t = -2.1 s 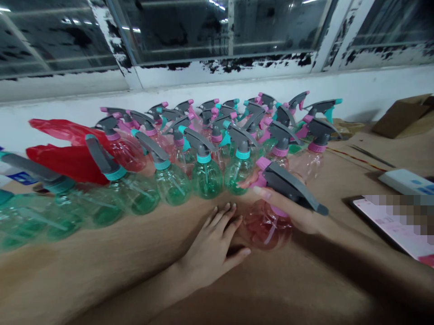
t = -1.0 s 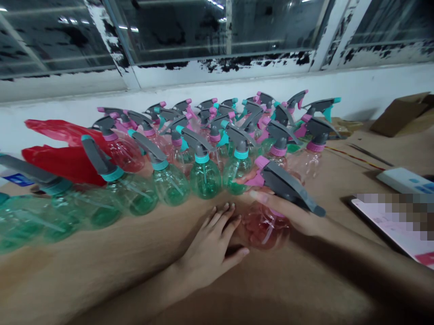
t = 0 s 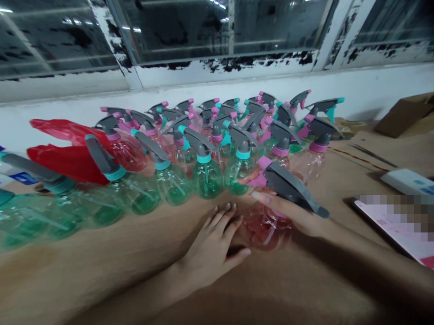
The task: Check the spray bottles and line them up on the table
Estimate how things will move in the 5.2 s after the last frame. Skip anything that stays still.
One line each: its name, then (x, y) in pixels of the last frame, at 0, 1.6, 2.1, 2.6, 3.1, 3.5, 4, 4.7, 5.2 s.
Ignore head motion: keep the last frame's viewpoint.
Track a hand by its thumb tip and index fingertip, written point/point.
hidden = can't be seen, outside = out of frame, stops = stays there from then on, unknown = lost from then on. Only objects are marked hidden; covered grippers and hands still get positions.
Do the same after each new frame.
pink spray bottle: (273, 210) hidden (272, 211) (272, 212) (273, 215) (274, 215) (305, 215) (353, 171) (340, 157)
left hand: (249, 253)/(242, 221) (248, 252)/(241, 220) (247, 252)/(242, 221) (247, 252)/(242, 222) (246, 251)/(241, 221) (246, 247)/(241, 219) (244, 249)/(244, 226) (283, 241)/(289, 222) (288, 234)/(295, 215)

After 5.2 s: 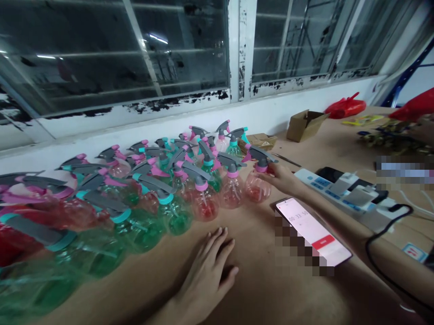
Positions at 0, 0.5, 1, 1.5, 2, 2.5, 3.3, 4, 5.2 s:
smartphone with lit screen: (312, 231) (312, 231) (314, 231) (327, 228) (198, 280) stops
green spray bottle: outside outside outside outside outside outside outside outside (179, 288)
left hand: (232, 267)/(235, 244) (231, 267)/(236, 243) (230, 266)/(234, 239) (231, 266)/(234, 239) (208, 296)/(213, 265) outside unknown

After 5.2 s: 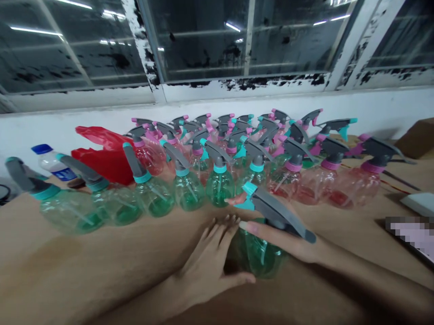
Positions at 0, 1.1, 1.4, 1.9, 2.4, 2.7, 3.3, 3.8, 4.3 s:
green spray bottle: (264, 237) (256, 231) (257, 231) (257, 230) (257, 231) (257, 230) (257, 230) (263, 229) (261, 229)
left hand: (256, 284)/(242, 223) (257, 285)/(244, 230) stops
right hand: (244, 228)/(233, 207) (248, 216)/(246, 220) (249, 217)/(243, 211) (249, 221)/(239, 202) (250, 221)/(239, 202) (251, 222)/(238, 203) (249, 220)/(241, 207) (254, 215)/(247, 204) (252, 220)/(244, 199)

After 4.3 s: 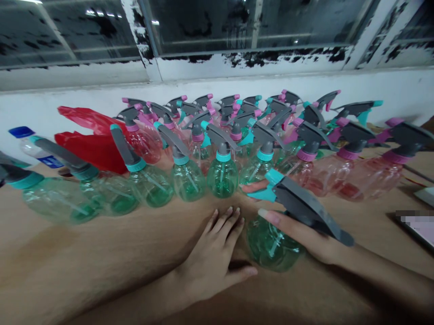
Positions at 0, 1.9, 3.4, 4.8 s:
right hand: (261, 216)/(251, 191) (258, 212)/(250, 189) (260, 206)/(249, 188) (259, 208)/(251, 185)

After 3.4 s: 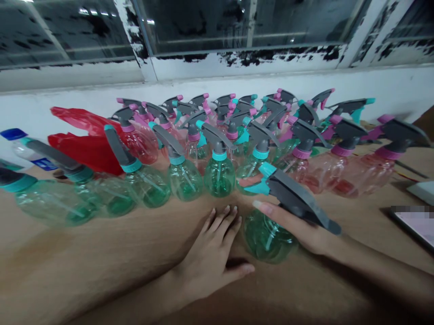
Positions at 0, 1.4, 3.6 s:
green spray bottle: (272, 223) (272, 223) outside
left hand: (256, 273)/(243, 221) (256, 273)/(243, 220) outside

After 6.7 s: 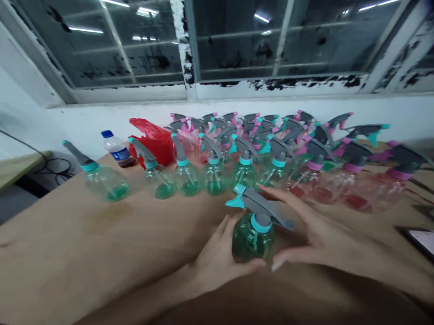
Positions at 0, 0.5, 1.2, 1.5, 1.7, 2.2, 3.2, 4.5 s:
green spray bottle: (254, 233) (272, 225) (269, 216) (268, 216) (269, 217) (269, 215) (269, 217) (271, 220)
right hand: (269, 254)/(258, 189) (258, 225)/(247, 193) (255, 215)/(240, 188) (254, 215)/(240, 193) (253, 215)/(247, 203) (254, 215)/(247, 194) (254, 216)/(243, 187) (258, 209)/(256, 211)

